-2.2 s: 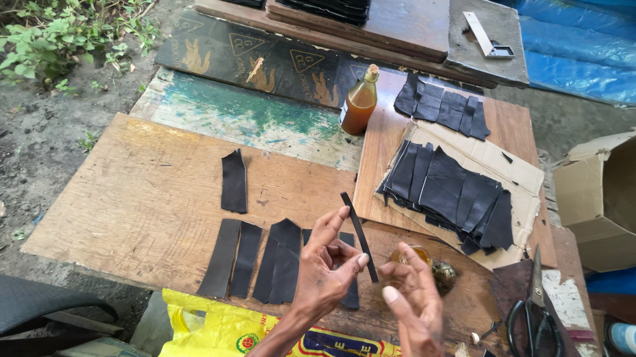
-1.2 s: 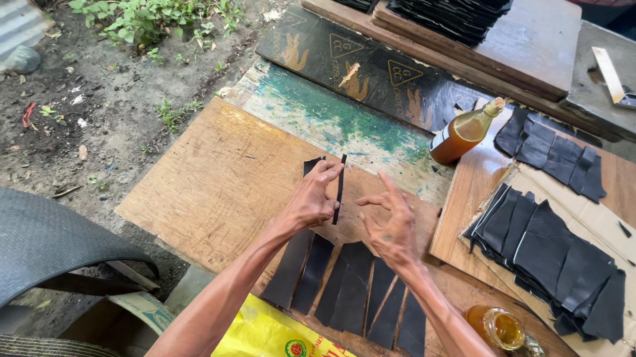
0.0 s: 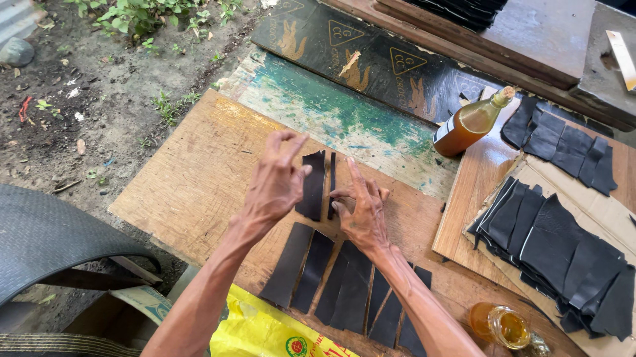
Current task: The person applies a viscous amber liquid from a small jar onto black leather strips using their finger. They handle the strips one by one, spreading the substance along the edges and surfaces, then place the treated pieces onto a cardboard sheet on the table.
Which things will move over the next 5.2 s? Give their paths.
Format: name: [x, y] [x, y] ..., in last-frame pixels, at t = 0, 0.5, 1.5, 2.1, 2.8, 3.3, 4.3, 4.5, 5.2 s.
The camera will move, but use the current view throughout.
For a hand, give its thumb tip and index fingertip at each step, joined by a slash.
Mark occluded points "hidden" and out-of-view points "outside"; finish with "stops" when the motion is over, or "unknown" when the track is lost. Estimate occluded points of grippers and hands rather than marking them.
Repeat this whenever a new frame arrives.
wide black leather piece: [548, 239] [548, 239] [548, 239] [548, 239] [548, 239] [560, 245] [438, 306] [422, 316] [437, 333]
round dark glue-crusted ball: [537, 347] [537, 347] outside outside [526, 346] stops
left hand: [309, 168]/[308, 134] [332, 184]/[330, 163] outside outside [541, 223]/[563, 186] [561, 211]/[595, 189] [450, 307]/[451, 280] [440, 328]/[442, 283] outside/[454, 292]
right hand: [333, 205]/[353, 157] [372, 197]/[390, 151] outside outside outside [567, 275]/outside [513, 356]/[489, 321] [530, 356]/[506, 337] [524, 351]/[519, 331]

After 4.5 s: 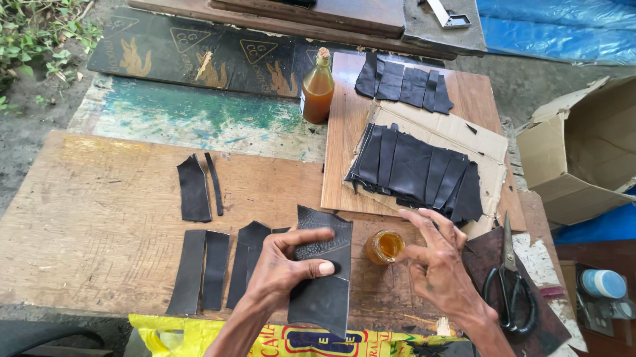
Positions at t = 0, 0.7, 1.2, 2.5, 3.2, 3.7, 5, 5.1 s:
wide black leather piece: [322, 270] [334, 280] [342, 287] [327, 257] [319, 247] [321, 248] [316, 243] [319, 250]
left hand: [334, 273]/[332, 235] [353, 299]/[341, 239] [361, 307]/[351, 244] [351, 268]/[330, 212] [345, 252]/[320, 201] [345, 252]/[321, 201] [337, 246]/[314, 199] [341, 255]/[321, 205]
right hand: [420, 268]/[399, 260] [403, 264]/[394, 249] [380, 271]/[379, 237] [383, 296]/[369, 262] [361, 301]/[365, 267] [363, 307]/[367, 277] [379, 320]/[369, 287] [382, 319]/[365, 283]

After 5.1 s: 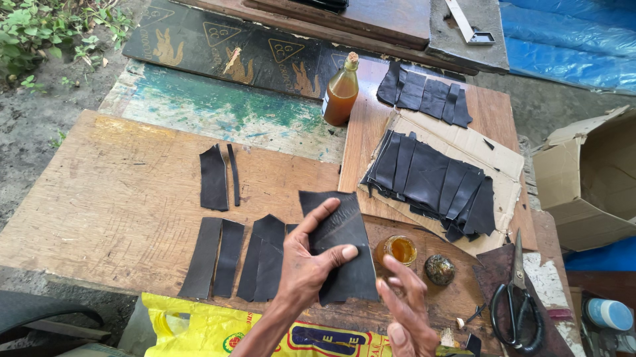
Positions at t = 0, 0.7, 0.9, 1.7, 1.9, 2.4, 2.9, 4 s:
wide black leather piece: [337, 246] [324, 192] [318, 178] [372, 245] [373, 260] [363, 283] [364, 280] [349, 248]
left hand: [358, 253]/[339, 203] [321, 183]/[293, 148] [311, 164]/[266, 131] [356, 266]/[326, 216] [354, 281]/[348, 237] [364, 306]/[370, 251] [364, 304]/[370, 248] [354, 268]/[347, 213]
right hand: [394, 319]/[379, 283] [423, 274]/[403, 262] [423, 274]/[404, 263] [395, 251]/[436, 220] [392, 259]/[440, 208] [401, 265]/[404, 234] [402, 269]/[401, 240] [398, 300]/[384, 256]

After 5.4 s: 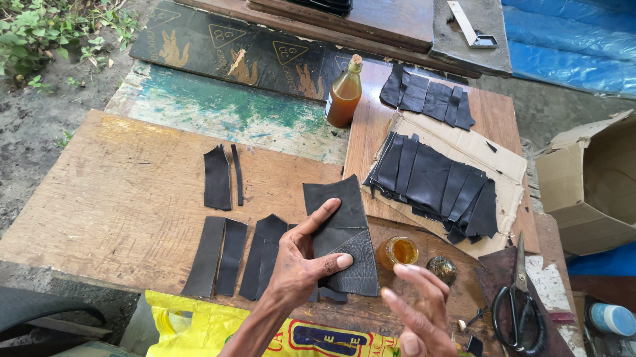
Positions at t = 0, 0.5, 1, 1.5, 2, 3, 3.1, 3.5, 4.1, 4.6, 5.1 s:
wide black leather piece: [342, 236] [363, 281] [350, 226] [274, 176] [268, 174] [281, 176] stops
tapered black leather strip: [454, 189] [454, 189] [454, 189] [454, 189] [454, 189] [454, 189] [454, 189] [454, 189] [454, 189] [468, 195] [469, 165]
left hand: [351, 261]/[338, 202] [361, 312]/[371, 246] [349, 256]/[337, 209] [298, 215]/[282, 186] [284, 202]/[276, 194] [481, 196]/[485, 168] [476, 198]/[481, 166] [469, 200]/[475, 167] [469, 199]/[473, 167] [464, 192]/[484, 157] [472, 173]/[481, 135]
right hand: [411, 327]/[385, 291] [409, 275]/[406, 229] [378, 264]/[407, 216] [317, 129]/[320, 80] [295, 189]/[277, 145] [498, 218]/[533, 189] [515, 218]/[557, 195] [504, 219]/[544, 194] [495, 226]/[524, 191] [491, 239]/[509, 197] [501, 216]/[514, 179]

